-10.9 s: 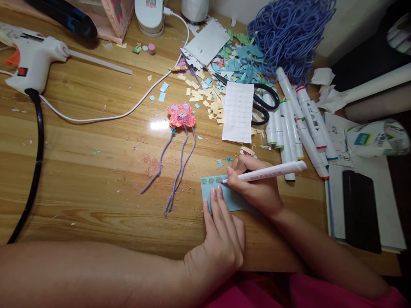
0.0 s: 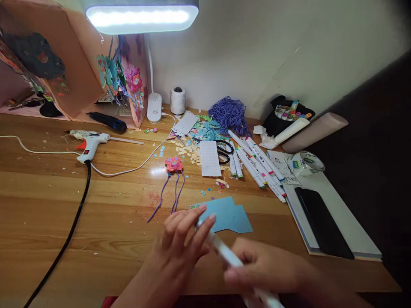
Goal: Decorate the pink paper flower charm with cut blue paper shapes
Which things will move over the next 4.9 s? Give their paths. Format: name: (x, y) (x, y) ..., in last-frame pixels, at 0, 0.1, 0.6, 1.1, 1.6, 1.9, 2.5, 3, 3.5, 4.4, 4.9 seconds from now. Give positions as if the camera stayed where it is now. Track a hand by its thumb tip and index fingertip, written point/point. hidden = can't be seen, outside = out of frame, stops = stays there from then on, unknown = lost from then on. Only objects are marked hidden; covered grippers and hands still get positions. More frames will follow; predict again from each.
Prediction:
thick white marker with dark end: (236, 264) (240, 276) (240, 241) (260, 210) (233, 200) (232, 201) (233, 199) (240, 198) (236, 197) (245, 193) (242, 193)
white marker cap: (205, 229) (202, 250) (208, 267) (193, 288) (206, 248) stops
left hand: (202, 243)/(212, 224) (197, 244)/(203, 244) (215, 270)/(210, 277) outside/(194, 284) (209, 248)/(207, 242) stops
right hand: (224, 267)/(246, 288) (226, 258)/(237, 296) (212, 243)/(209, 246) (231, 195)/(224, 196) (197, 199)/(208, 207) (196, 200)/(206, 207) (198, 200)/(209, 206) (203, 196)/(214, 204) (202, 197)/(214, 204) (209, 193)/(220, 202) (208, 195)/(219, 202)

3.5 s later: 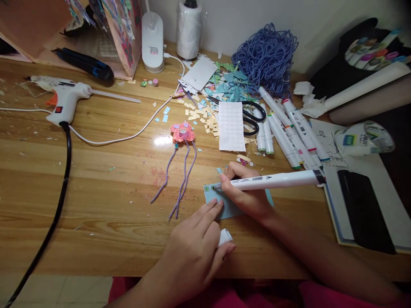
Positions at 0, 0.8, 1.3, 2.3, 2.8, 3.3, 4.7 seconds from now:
thick white marker with dark end: (271, 181) (288, 178) (281, 177) (331, 255) outside (360, 287) hidden
white marker cap: (225, 237) (225, 237) (225, 236) (217, 233) outside hidden hidden
left hand: (229, 241)/(223, 231) (229, 240)/(223, 232) (228, 239)/(223, 233) (219, 237)/(224, 223) (246, 301)/(230, 284) outside outside
right hand: (219, 176)/(234, 186) (229, 172)/(244, 185) (226, 174)/(242, 185) (238, 225)/(254, 239) unknown

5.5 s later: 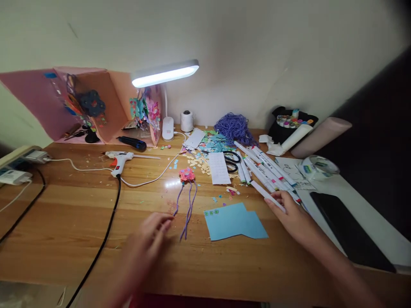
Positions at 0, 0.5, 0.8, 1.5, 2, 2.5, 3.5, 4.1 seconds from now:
white hot glue gun: (121, 158) (121, 158) (119, 158) (148, 150) (254, 203) (264, 210) (263, 208) (251, 199)
small teal paper cutout: (220, 196) (220, 196) (220, 196) (220, 196) (220, 196) (222, 195) (215, 184) (209, 196)
left hand: (169, 221)/(173, 221) (119, 165)/(109, 182) (127, 162)/(118, 177) (153, 168)/(144, 174) (229, 209)/(231, 214) (219, 195)/(216, 199) (214, 183)/(213, 188) (208, 195)/(208, 201)
right hand: (266, 197)/(271, 200) (265, 193)/(266, 190) (246, 186)/(246, 189) (221, 217)/(214, 219) (243, 209)/(234, 211) (249, 215)/(242, 216) (247, 212)/(241, 216) (225, 203)/(222, 208)

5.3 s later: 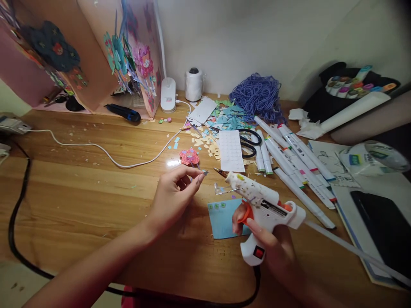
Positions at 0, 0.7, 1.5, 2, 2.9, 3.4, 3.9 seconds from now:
white hot glue gun: (265, 208) (263, 209) (265, 210) (266, 209) (105, 133) stops
small teal paper cutout: (205, 173) (206, 174) (207, 174) (207, 174) (58, 185) hidden hidden
left hand: (204, 177)/(204, 179) (204, 178)/(205, 180) (204, 178)/(206, 180) (202, 181)/(208, 179) (65, 195)/(71, 187) (184, 171)/(189, 170) (177, 168)/(182, 164)
right hand: (245, 217)/(238, 227) (243, 220)/(245, 239) stops

